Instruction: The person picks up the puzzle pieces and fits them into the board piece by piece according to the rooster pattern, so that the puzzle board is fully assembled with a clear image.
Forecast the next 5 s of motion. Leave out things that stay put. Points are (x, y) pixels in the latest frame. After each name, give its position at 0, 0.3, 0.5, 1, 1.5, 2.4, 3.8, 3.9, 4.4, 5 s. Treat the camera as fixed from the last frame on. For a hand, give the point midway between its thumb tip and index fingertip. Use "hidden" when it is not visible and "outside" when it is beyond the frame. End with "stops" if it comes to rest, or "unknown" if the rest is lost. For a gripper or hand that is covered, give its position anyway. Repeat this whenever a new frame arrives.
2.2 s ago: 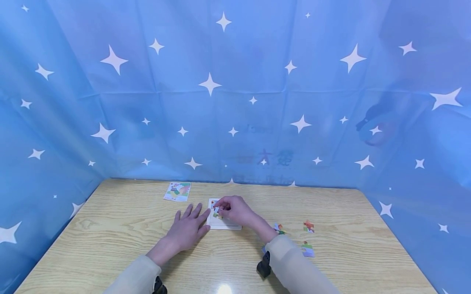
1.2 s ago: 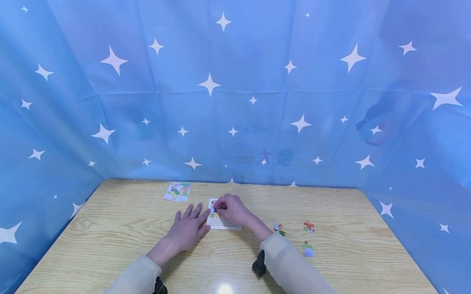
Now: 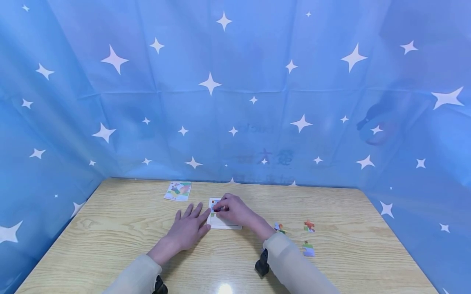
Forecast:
right hand: (220, 212) (220, 212) (220, 212) (224, 209) (256, 210) (287, 229) (283, 228) (283, 228) (286, 228) (281, 218)

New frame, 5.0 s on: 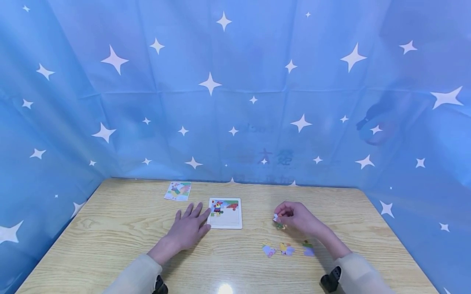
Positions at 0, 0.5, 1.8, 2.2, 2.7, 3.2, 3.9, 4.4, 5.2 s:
puzzle piece with green wing: (279, 221) (263, 216) (224, 212) stops
right hand: (281, 218) (264, 211) (230, 208) (230, 207) (231, 208) (231, 209) (230, 209) (251, 204) (313, 223)

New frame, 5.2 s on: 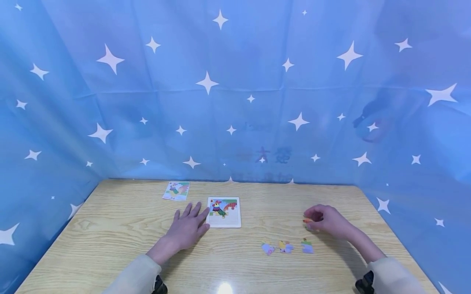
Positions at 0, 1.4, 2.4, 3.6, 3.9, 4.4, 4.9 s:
puzzle piece with red-orange tail: (308, 222) (308, 222) (307, 222) (249, 213) (239, 213) (232, 211) (231, 211)
right hand: (311, 221) (312, 224) (313, 220) (255, 209) (245, 207) (235, 207) (234, 210)

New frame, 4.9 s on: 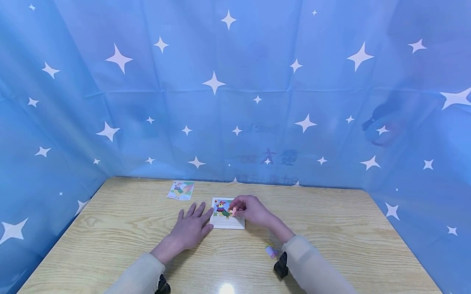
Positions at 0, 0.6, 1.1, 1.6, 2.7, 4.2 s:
right hand: (238, 211) (239, 210) (239, 211) (239, 211) (253, 213) (277, 251)

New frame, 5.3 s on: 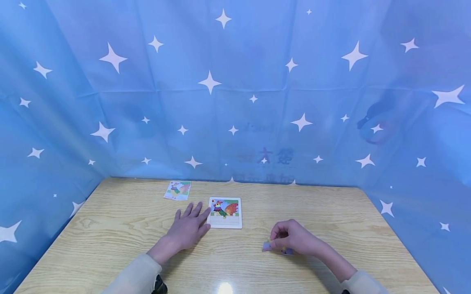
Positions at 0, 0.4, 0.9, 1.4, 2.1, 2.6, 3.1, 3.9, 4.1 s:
lavender corner puzzle piece: (268, 247) (261, 239) (243, 226) (228, 221) (218, 219) stops
right hand: (277, 243) (267, 235) (247, 219) (233, 214) (223, 214) (220, 213) stops

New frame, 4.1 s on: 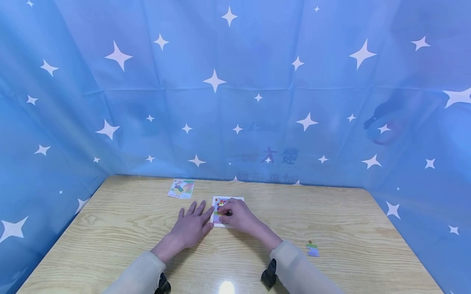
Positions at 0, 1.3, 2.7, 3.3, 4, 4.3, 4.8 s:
yellow and purple puzzle piece: (290, 249) (290, 249) (290, 248) (288, 246) (263, 224) (246, 218) (229, 218)
right hand: (224, 216) (287, 236) (297, 249) (296, 246) (270, 223) (255, 217) (237, 216)

